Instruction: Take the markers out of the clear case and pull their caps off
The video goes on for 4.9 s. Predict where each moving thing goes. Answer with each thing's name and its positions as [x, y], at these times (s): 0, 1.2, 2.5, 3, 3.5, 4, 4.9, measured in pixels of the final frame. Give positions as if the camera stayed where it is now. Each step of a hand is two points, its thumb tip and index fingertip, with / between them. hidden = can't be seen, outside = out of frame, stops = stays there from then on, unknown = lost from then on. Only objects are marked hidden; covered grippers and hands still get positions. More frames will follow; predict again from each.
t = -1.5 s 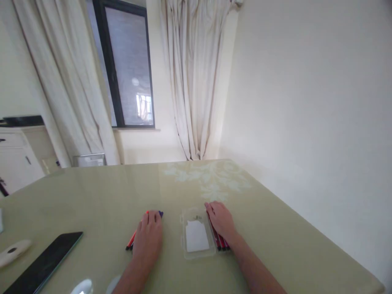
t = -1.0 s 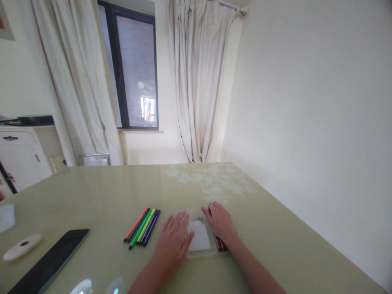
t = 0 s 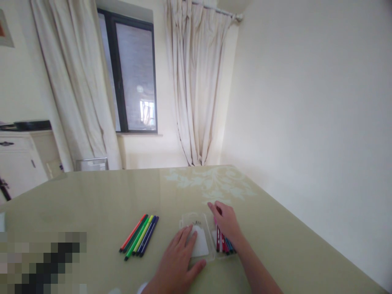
red marker: [218, 237] [156, 227] [147, 234] stops
brown marker: [221, 238] [158, 228] [151, 234] stops
black marker: hidden hidden [232, 237] [232, 239] [232, 242] [232, 244] [189, 235]
light blue marker: [229, 243] [229, 243] [229, 236] [179, 227] [166, 232] [152, 239] [152, 239]
pink marker: hidden [225, 243] [226, 233] [181, 220] [169, 227] [157, 234] [157, 234]
magenta marker: hidden hidden [234, 238] [235, 240] [236, 242] [236, 244] [176, 220]
left hand: [201, 262]/[197, 233] [158, 226]/[152, 223] [201, 264]/[199, 233] [173, 231]/[178, 216] [162, 226]/[165, 221] [199, 263]/[198, 240] [166, 234]/[176, 213]
right hand: [210, 202]/[217, 216] [212, 208]/[213, 219] [222, 197]/[230, 212] [209, 204]/[205, 213] [218, 210]/[219, 216] [215, 203]/[221, 214] [195, 215]/[193, 216]

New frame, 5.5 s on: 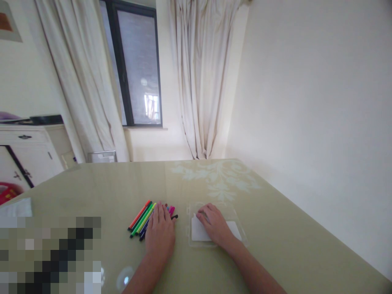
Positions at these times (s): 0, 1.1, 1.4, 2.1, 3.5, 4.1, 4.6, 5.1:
orange marker: [140, 216] [140, 212] [140, 211] [142, 208] [142, 207] [140, 206] [148, 207] [149, 207]
dark green marker: [141, 218] hidden hidden hidden [143, 210] [141, 209] [149, 211] [149, 211]
light green marker: [143, 220] [144, 216] [144, 214] hidden [144, 212] [142, 211] [149, 213] [150, 212]
black marker: [172, 218] hidden hidden [158, 221] hidden hidden hidden hidden
light blue marker: hidden [164, 216] [164, 217] [159, 227] stops
magenta marker: [171, 212] [167, 222] [167, 222] [167, 222] hidden hidden hidden [166, 233]
left hand: [171, 217]/[166, 206] [162, 210]/[148, 202] [157, 207]/[145, 204] [150, 202]/[145, 201] [174, 204]/[156, 197] [167, 210]/[155, 199] [176, 216]/[163, 202] [171, 210]/[159, 202]
right hand: [198, 213]/[198, 216] [198, 216]/[198, 217] [197, 216]/[198, 216] [196, 219]/[197, 217] [191, 229]/[198, 218] stops

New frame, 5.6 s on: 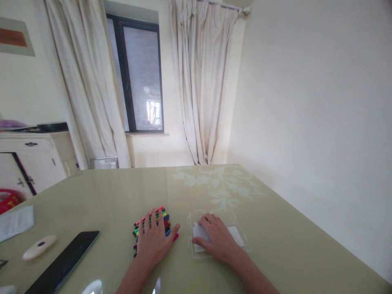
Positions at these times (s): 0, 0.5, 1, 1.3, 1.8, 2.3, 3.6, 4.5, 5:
clear plastic case: [217, 234] [217, 234] [220, 234] [223, 234] [223, 234] [223, 234] [254, 227] stops
magenta marker: [171, 241] [171, 239] [163, 249] [163, 249] [175, 238] [168, 244] [183, 232] [184, 233] [187, 236]
magenta marker cap: hidden hidden hidden hidden hidden hidden hidden [212, 208] [210, 216]
left hand: [175, 227]/[159, 212] [171, 216]/[166, 209] [208, 256]/[203, 243] [169, 221]/[168, 225] [176, 237]/[173, 239] [173, 230]/[167, 236] [187, 229]/[185, 234] [187, 229]/[192, 226] [187, 236]/[192, 235]
right hand: [193, 242]/[198, 228] [199, 228]/[200, 224] [217, 221]/[215, 220] [220, 221]/[217, 218] [221, 219]/[218, 218] [219, 219]/[217, 221] [244, 209]/[241, 208] [212, 208]/[212, 207] [213, 216]/[209, 217]

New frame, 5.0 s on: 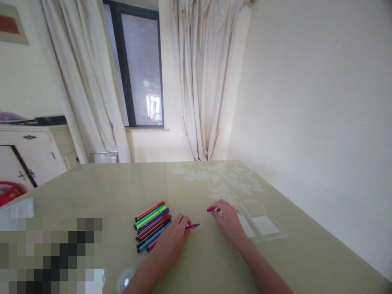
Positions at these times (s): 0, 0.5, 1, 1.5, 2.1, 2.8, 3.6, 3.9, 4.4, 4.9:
light blue marker: [153, 238] [153, 238] [153, 238] [153, 238] [153, 238] [153, 238] [153, 238] [153, 238] [164, 228] [183, 224]
pink marker: [157, 241] [157, 241] [169, 226] [186, 228] [188, 223] [171, 219] [180, 244] [184, 242] [183, 248] [183, 248]
magenta marker: [187, 229] [190, 249] [187, 259] [187, 259] [187, 259] [187, 259] [188, 251] [187, 246] [184, 253] [184, 253]
pink marker cap: hidden hidden hidden hidden hidden [214, 202] [202, 213] stops
left hand: [187, 229]/[192, 228] [194, 260]/[193, 247] [176, 226]/[174, 227] [187, 226]/[186, 231] [196, 222]/[191, 226] [181, 222]/[177, 227] [188, 251]/[186, 236] [187, 247]/[188, 241] [167, 233]/[166, 228] [184, 224]/[185, 226]
right hand: [213, 210]/[209, 210] [212, 212]/[209, 215] [211, 213]/[208, 212] [193, 225]/[193, 224] [197, 219]/[195, 221] [214, 202]/[213, 203] [205, 212]/[201, 214] [207, 213]/[202, 215] [210, 212]/[204, 210] [192, 222]/[190, 221]

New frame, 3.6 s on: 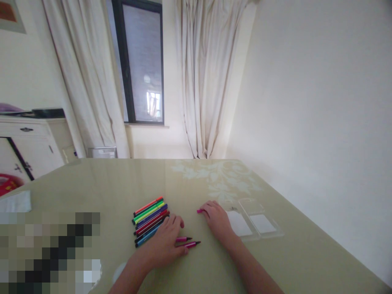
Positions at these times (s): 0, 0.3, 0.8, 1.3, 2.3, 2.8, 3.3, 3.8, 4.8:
black marker: [151, 230] [151, 230] [151, 230] [151, 230] [151, 230] [151, 230] [161, 223] [179, 218] [173, 226]
light blue marker: [151, 235] [151, 235] [162, 224] [181, 221] [176, 230] [180, 238] [178, 241] stops
light blue marker cap: hidden hidden hidden hidden [210, 204] [195, 212] stops
left hand: [186, 247]/[184, 233] [184, 244]/[185, 238] [164, 229]/[164, 224] [182, 221]/[183, 223] [175, 230]/[177, 227] [184, 248]/[183, 236] [161, 225]/[161, 222] [179, 218]/[181, 221] [173, 227]/[174, 225]
right hand: [203, 210]/[199, 212] [205, 211]/[200, 213] [208, 210]/[202, 208] [190, 219]/[188, 218] [213, 205]/[211, 205] [199, 211]/[197, 212] [202, 209]/[198, 210] [189, 217]/[187, 213] [211, 210]/[208, 208]

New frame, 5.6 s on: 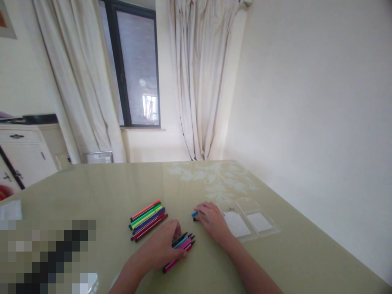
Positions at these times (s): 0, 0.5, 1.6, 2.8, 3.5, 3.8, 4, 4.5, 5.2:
red marker: [148, 227] [148, 227] [148, 227] [148, 227] [148, 227] [148, 227] [148, 227] [158, 222] [162, 222]
brown marker: [151, 228] [151, 228] [151, 228] [178, 219] [164, 226] [167, 238] stops
black marker: [174, 244] [173, 242] [174, 238] [166, 248] stops
left hand: [184, 253]/[179, 239] [184, 249]/[181, 241] [183, 235]/[181, 238] [177, 217]/[180, 222] [166, 228]/[166, 229] [175, 253]/[169, 233] [178, 255]/[172, 237] [156, 222]/[156, 224] [166, 216]/[164, 222]
right hand: [198, 216]/[193, 212] [204, 208]/[201, 209] [192, 231]/[193, 228] [190, 218]/[186, 211] [208, 214]/[206, 215] [209, 216]/[207, 217] [208, 216]/[207, 216] [203, 211]/[204, 214] [210, 205]/[209, 206]

